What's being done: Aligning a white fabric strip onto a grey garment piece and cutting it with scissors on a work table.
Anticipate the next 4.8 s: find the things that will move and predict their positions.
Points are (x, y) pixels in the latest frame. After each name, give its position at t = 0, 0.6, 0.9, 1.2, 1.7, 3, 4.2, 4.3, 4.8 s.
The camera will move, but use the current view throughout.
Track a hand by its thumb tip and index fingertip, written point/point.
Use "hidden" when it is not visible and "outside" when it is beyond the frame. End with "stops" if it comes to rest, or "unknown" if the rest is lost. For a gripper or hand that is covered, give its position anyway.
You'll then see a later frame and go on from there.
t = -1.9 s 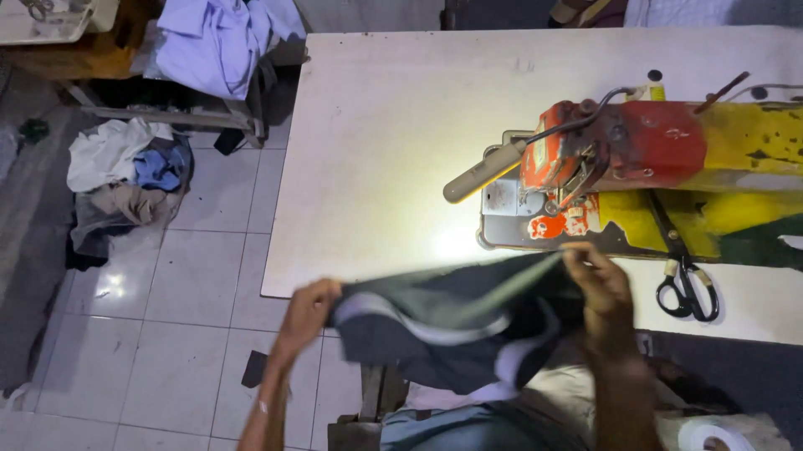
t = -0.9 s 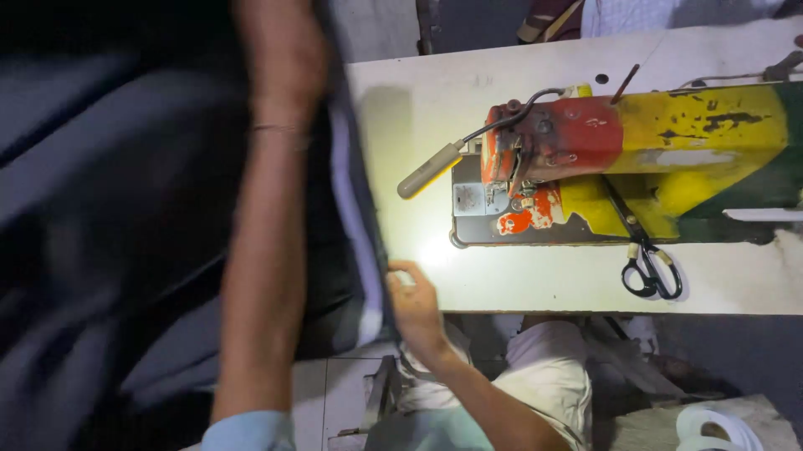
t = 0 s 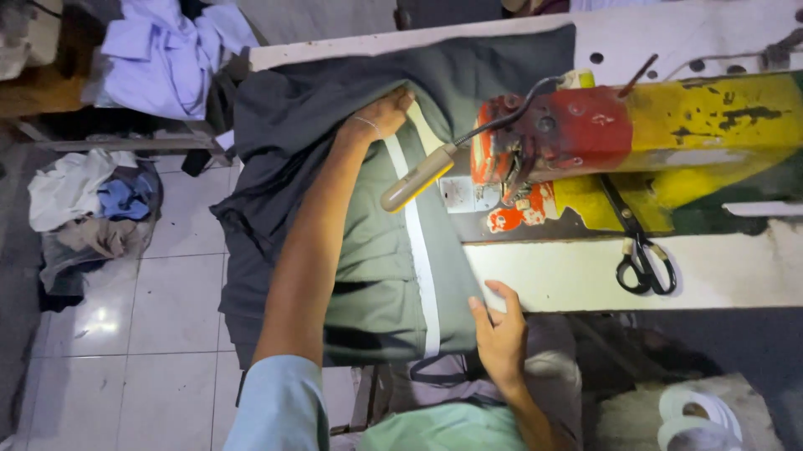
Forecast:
dark grey garment with white strip: (358, 207) (350, 190) (352, 184) (345, 181) (347, 182) (344, 190) (340, 188) (336, 189) (333, 191)
black tailor's scissors: (634, 238) (634, 238) (634, 238) (634, 238) (634, 238) (493, 362) (469, 335) (469, 343) (454, 320)
left hand: (411, 105)/(408, 94) (407, 190)/(410, 156) (404, 170)/(409, 149) (402, 176)/(409, 155) (402, 179)/(409, 156) (404, 178)/(410, 156) (397, 181)/(404, 158) (394, 182)/(401, 159) (391, 183)/(397, 159)
right hand: (473, 300)/(485, 286) (474, 304)/(483, 290) (573, 304)/(575, 284) (448, 326)/(440, 306) (462, 328)/(466, 312) (496, 401)/(496, 367) (465, 375)/(472, 341) (468, 384)/(474, 350) (451, 364)/(461, 331)

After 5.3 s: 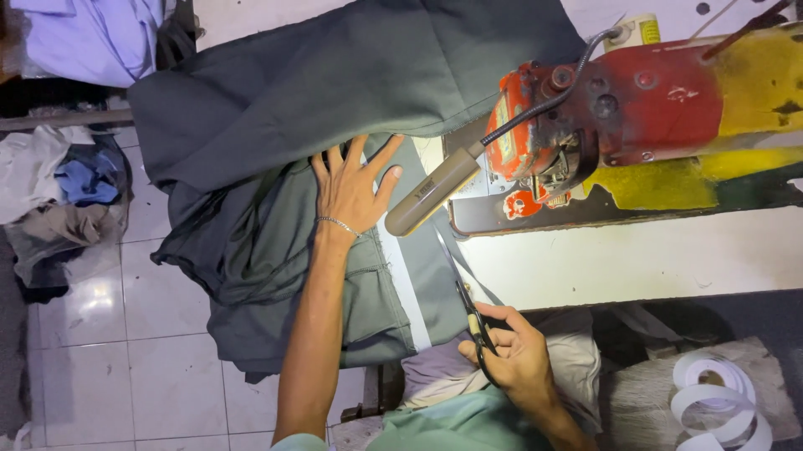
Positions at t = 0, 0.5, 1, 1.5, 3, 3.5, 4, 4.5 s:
dark grey garment with white strip: (326, 178) (324, 179) (325, 175) (330, 174) (336, 227) (341, 251) (330, 252) (396, 318)
black tailor's scissors: (470, 311) (466, 298) (457, 276) (448, 258) (669, 221) (678, 224) stops
left hand: (396, 168)/(400, 137) (395, 167)/(400, 136) (395, 166)/(400, 136) (394, 168)/(401, 137) (443, 273)/(446, 236) (352, 188)/(354, 122) (279, 118)/(278, 98) (297, 316)/(297, 319)
right hand: (463, 348)/(471, 311) (459, 329)/(466, 294) (449, 308)/(458, 278) (438, 285)/(453, 258) (661, 270)/(674, 231) (428, 296)/(431, 283) (451, 296)/(454, 278) (505, 268)/(494, 255)

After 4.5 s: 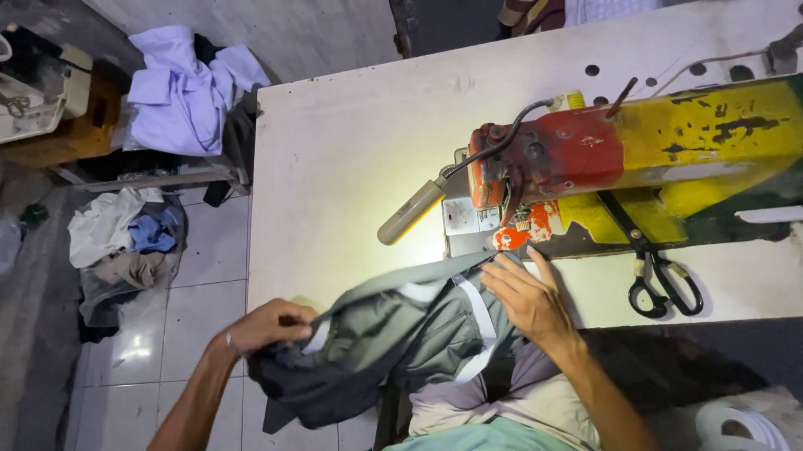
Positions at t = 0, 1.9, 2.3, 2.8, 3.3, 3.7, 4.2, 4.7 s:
dark grey garment with white strip: (395, 332) (353, 223) (349, 232) (339, 219) (333, 239) (334, 241) (333, 238) (332, 235)
black tailor's scissors: (645, 251) (645, 251) (645, 251) (645, 251) (641, 268) (515, 412) (473, 365) (469, 360)
left hand: (311, 328)/(312, 333) (308, 156)/(326, 136) (380, 165)/(372, 156) (434, 253)/(418, 210) (448, 323)/(418, 248) (444, 329)/(418, 250) stops
right hand: (490, 287)/(481, 277) (468, 322)/(475, 303) (469, 326)/(473, 308) (656, 323)/(660, 321) (647, 299)/(656, 265) (536, 450)/(522, 409) (469, 399)/(479, 366) (462, 392)/(474, 359)

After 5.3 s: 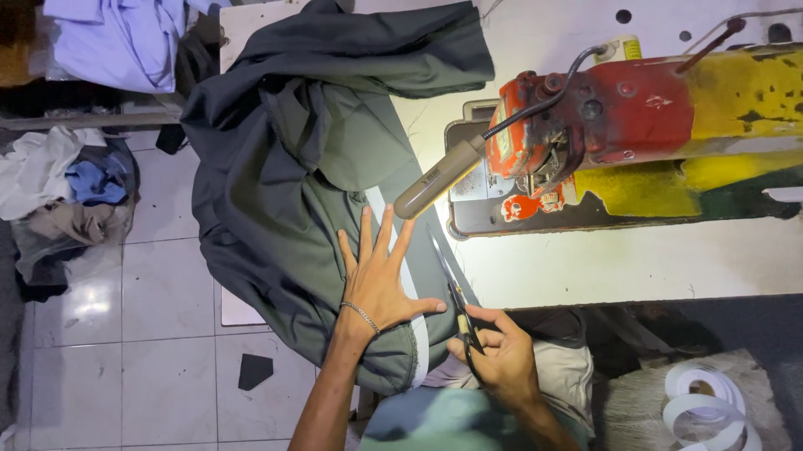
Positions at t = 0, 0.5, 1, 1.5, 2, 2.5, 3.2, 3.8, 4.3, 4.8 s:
dark grey garment with white strip: (320, 198) (323, 197) (324, 197) (329, 195) (336, 218) (338, 208) (324, 217) (307, 239) (368, 183) (347, 274)
black tailor's scissors: (459, 313) (452, 289) (447, 276) (443, 261) (442, 258) (444, 256) (448, 263) (536, 324) (632, 191) (642, 206)
left hand: (450, 309)/(412, 219) (449, 310)/(402, 219) (454, 309)/(400, 221) (439, 295)/(402, 211) (295, 116)/(291, 115) (349, 96)/(359, 52) (353, 112)/(324, 75) (366, 185)/(350, 141) (381, 180)/(347, 140) (410, 191)/(390, 146)
right hand: (452, 344)/(463, 311) (445, 322)/(456, 294) (439, 302)/(451, 276) (429, 285)/(445, 261) (431, 285)/(445, 260) (431, 284)/(446, 260) (437, 287)/(446, 263) (535, 365)/(547, 327) (610, 234)/(614, 207) (459, 349)/(453, 335)

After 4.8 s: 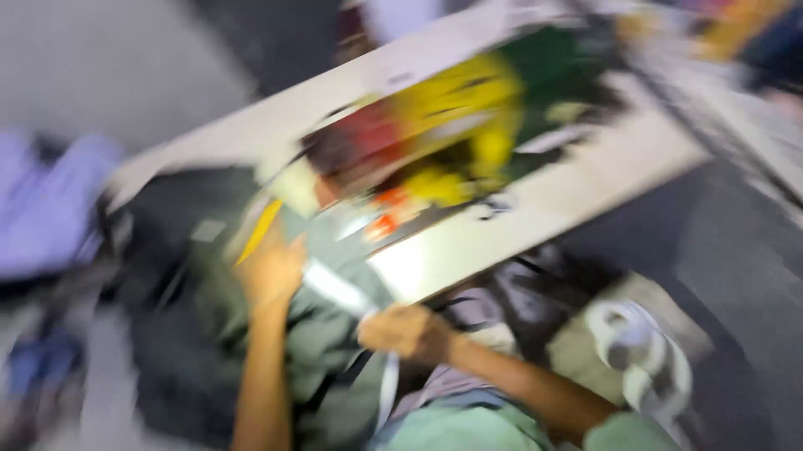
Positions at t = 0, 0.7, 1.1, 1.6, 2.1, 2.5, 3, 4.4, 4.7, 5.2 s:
dark grey garment with white strip: (257, 319) (257, 316) (247, 299) (242, 282) (239, 284) (240, 285) (236, 285) stops
black tailor's scissors: (483, 194) (483, 194) (483, 194) (479, 178) (447, 349) (448, 348) (420, 337) (379, 303) (374, 299) (361, 286)
left hand: (302, 237)/(271, 207) (276, 204)/(258, 185) (263, 206)/(240, 186) (262, 193)/(238, 171) (262, 192)/(238, 171) (264, 192)/(240, 170) (263, 192)/(238, 170) stops
right hand: (371, 348)/(362, 338) (399, 346)/(385, 356) (462, 305)/(446, 303) (481, 198)/(478, 172) (460, 379)/(450, 343) (457, 366)/(449, 349) (419, 360)/(419, 334) (372, 324)/(375, 302) (367, 320)/(374, 297) (353, 306)/(362, 286)

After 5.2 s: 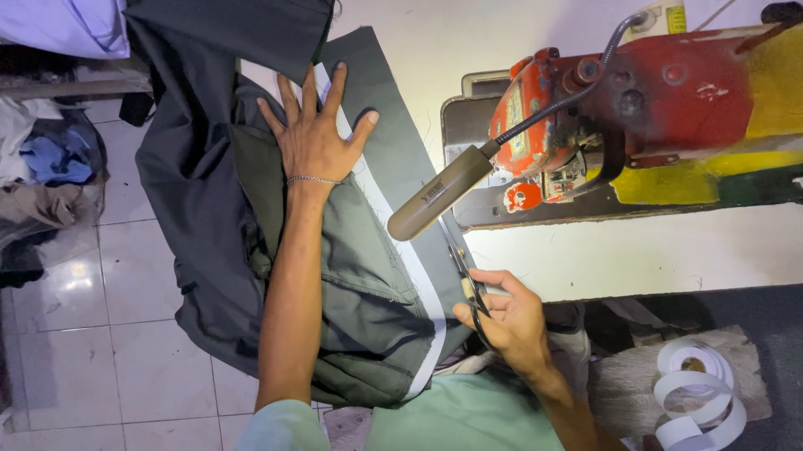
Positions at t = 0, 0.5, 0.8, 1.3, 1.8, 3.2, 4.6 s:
dark grey garment with white strip: (310, 215) (312, 214) (313, 214) (317, 222) (326, 235) (317, 228) (313, 231)
black tailor's scissors: (463, 276) (456, 248) (450, 236) (443, 215) (428, 190) (418, 176) hidden
left hand: (374, 115)/(342, 66) (376, 114)/(343, 67) (376, 112)/(344, 64) (377, 117)/(343, 68) (376, 119)/(342, 69) (384, 148)/(356, 94) (385, 113)/(323, 60)
right hand: (458, 310)/(466, 279) (450, 282)/(460, 254) (443, 264)/(454, 238) (434, 245)/(447, 219) (419, 216)/(434, 200) (413, 195)/(423, 168) (638, 421)/(632, 401)

